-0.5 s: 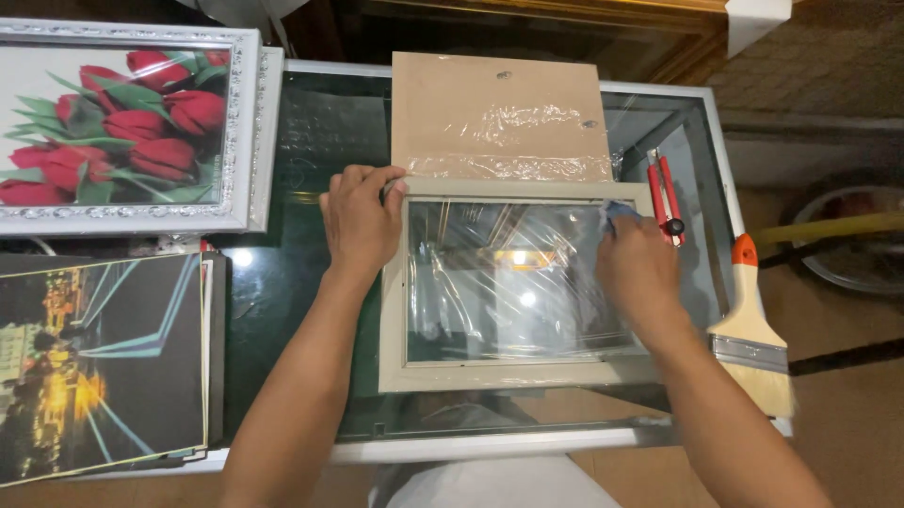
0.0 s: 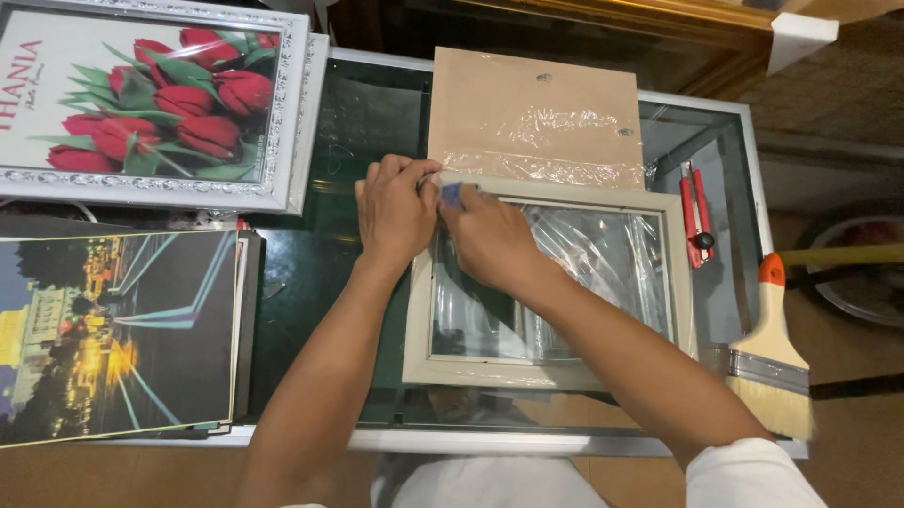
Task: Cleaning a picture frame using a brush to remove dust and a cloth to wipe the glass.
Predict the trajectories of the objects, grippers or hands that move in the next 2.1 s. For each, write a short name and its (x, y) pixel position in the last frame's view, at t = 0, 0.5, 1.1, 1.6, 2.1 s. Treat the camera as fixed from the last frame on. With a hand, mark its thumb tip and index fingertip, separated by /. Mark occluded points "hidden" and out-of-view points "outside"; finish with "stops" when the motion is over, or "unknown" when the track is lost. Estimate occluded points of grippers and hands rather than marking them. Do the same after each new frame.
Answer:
small blue cloth: (453, 195) (463, 228) (630, 223) (624, 348) (461, 320)
right hand: (456, 234)/(450, 223) (463, 262)/(462, 254) (643, 236)/(634, 232) (662, 370)/(631, 348) (497, 334)/(477, 314)

